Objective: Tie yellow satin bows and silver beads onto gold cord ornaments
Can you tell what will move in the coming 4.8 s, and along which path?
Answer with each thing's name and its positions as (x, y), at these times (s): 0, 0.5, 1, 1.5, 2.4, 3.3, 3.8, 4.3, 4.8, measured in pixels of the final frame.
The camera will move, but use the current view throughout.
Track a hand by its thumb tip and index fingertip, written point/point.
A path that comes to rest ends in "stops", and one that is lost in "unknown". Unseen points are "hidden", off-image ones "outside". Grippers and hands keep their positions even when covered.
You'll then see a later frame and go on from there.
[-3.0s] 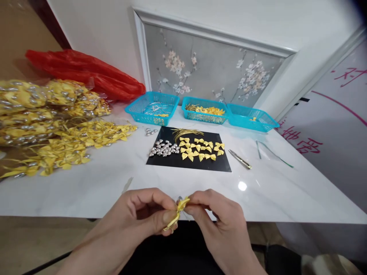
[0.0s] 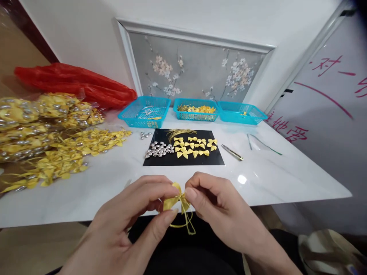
yellow satin bow ornament with silver beads and gold cord loop: (178, 200) (178, 195) (176, 197) (174, 198) (172, 194) (164, 179) (167, 182) (170, 185) (170, 186)
sewing needle with thin yellow thread: hidden hidden hidden hidden (181, 186) (247, 191) hidden hidden hidden
right hand: (185, 190)/(191, 207) (187, 193)/(187, 196) (191, 194)/(182, 204) (183, 197)/(175, 203) (181, 187)/(183, 194) unknown

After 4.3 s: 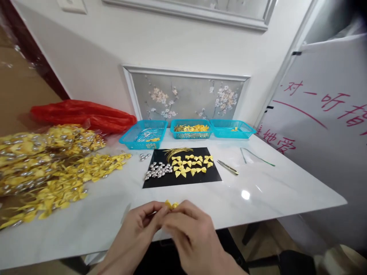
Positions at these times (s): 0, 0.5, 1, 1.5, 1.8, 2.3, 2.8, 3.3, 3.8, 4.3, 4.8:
yellow satin bow ornament with silver beads and gold cord loop: (171, 205) (171, 206) (174, 205) (174, 208) (175, 206) (173, 209) (167, 209) (163, 202) (172, 211) (167, 198) (185, 199)
sewing needle with thin yellow thread: hidden hidden hidden hidden hidden (186, 198) (221, 175) (230, 184) (256, 193) (232, 184) hidden
left hand: (174, 213)/(174, 215) (172, 203)/(170, 217) (175, 202)/(171, 218) (176, 206)/(175, 220) (175, 206)/(175, 217) (171, 205)/(170, 220) (163, 201)/(161, 219) (167, 198)/(151, 213) (172, 209)/(177, 213) (171, 199)/(169, 195) (186, 202)/(184, 198)
right hand: (170, 221)/(156, 227) (186, 205)/(176, 214) (183, 209)/(176, 218) (182, 207)/(175, 215) (181, 210)/(172, 213) (192, 195)/(189, 201) (229, 169)/(230, 173) (237, 176)/(237, 180) (264, 183)/(269, 184) (234, 179)/(233, 181) (235, 169)/(231, 170)

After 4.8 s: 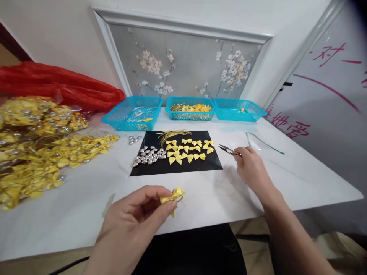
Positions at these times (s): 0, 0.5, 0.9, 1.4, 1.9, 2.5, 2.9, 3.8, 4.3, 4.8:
yellow satin bow ornament with silver beads and gold cord loop: (174, 198) (172, 202) (170, 205) (170, 205) (171, 206) (167, 210) (166, 213) (167, 209) stops
metal thread snips: (231, 151) (194, 217) (189, 208) (183, 208) (179, 208) (176, 210) (177, 210) (184, 207) (178, 217) (176, 215)
left hand: (175, 202)/(172, 197) (170, 208)/(166, 204) (170, 208)/(166, 205) (168, 210)/(165, 213) (171, 212)/(166, 215) (168, 214)/(163, 189) (166, 213)/(175, 200) (171, 213)/(170, 202) (168, 213)/(165, 204) (169, 214)/(168, 204)
right hand: (238, 157)/(232, 158) (204, 216)/(189, 203) (202, 206)/(195, 193) (196, 207)/(188, 195) (192, 209)/(185, 196) (189, 208)/(181, 200) (189, 210)/(181, 200) (196, 207)/(186, 199) (191, 221)/(183, 205) (189, 217)/(178, 207)

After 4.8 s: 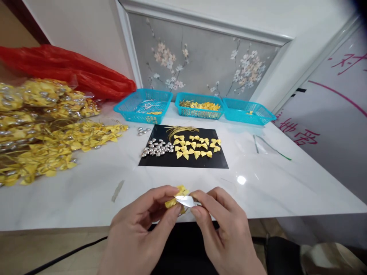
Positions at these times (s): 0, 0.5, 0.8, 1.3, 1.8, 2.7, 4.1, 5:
yellow satin bow ornament with silver beads and gold cord loop: (178, 198) (177, 193) (178, 193) (183, 191) (182, 191) (183, 198) (181, 197) (161, 194)
metal thread snips: (189, 202) (206, 183) (244, 168) (247, 176) stops
left hand: (178, 202)/(177, 193) (179, 196)/(174, 184) (175, 194)/(175, 192) (184, 191)/(183, 178) (185, 191)/(183, 205) (181, 203)/(179, 214) (183, 204)/(174, 189) (152, 185)/(156, 182)
right hand: (197, 207)/(187, 197) (211, 187)/(202, 178) (248, 171)/(243, 165) (192, 186)/(190, 197) (187, 188)/(190, 202) (199, 196)/(193, 203) (188, 197)/(187, 195) (171, 191)/(174, 202)

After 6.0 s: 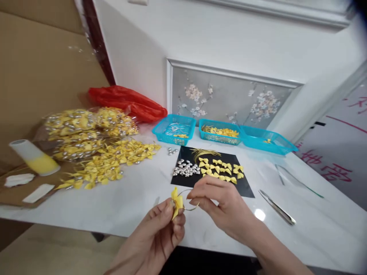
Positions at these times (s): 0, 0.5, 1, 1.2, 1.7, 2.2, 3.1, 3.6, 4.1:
yellow satin bow ornament with silver beads and gold cord loop: (177, 203) (143, 208) (146, 209) (148, 211) (140, 211) (130, 179) hidden hidden hidden
left hand: (178, 206)/(176, 203) (153, 214)/(149, 213) (141, 203)/(143, 217) (144, 200)/(143, 213) (142, 206)/(142, 202) (131, 220)/(138, 215) (171, 203)/(171, 205) (220, 201)/(218, 199) (224, 193)/(215, 190)
right hand: (194, 196)/(186, 203) (145, 200)/(149, 207) (147, 199)/(148, 211) (151, 193)/(152, 205) (154, 198)/(147, 210) (129, 170)/(129, 172) unknown

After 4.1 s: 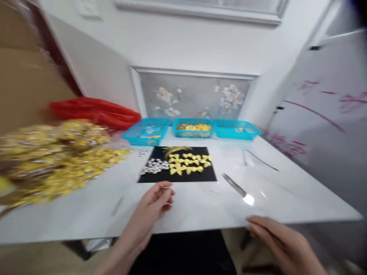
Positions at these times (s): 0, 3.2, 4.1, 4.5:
sewing needle with thin yellow thread: hidden (174, 199) (190, 203) (175, 219)
left hand: (176, 188)/(173, 187) (134, 194)/(149, 193) (172, 201)/(172, 208) (165, 205)/(166, 212)
right hand: (254, 233)/(247, 227) (175, 192)/(184, 205) (187, 198)/(193, 209) (183, 217)/(178, 230)

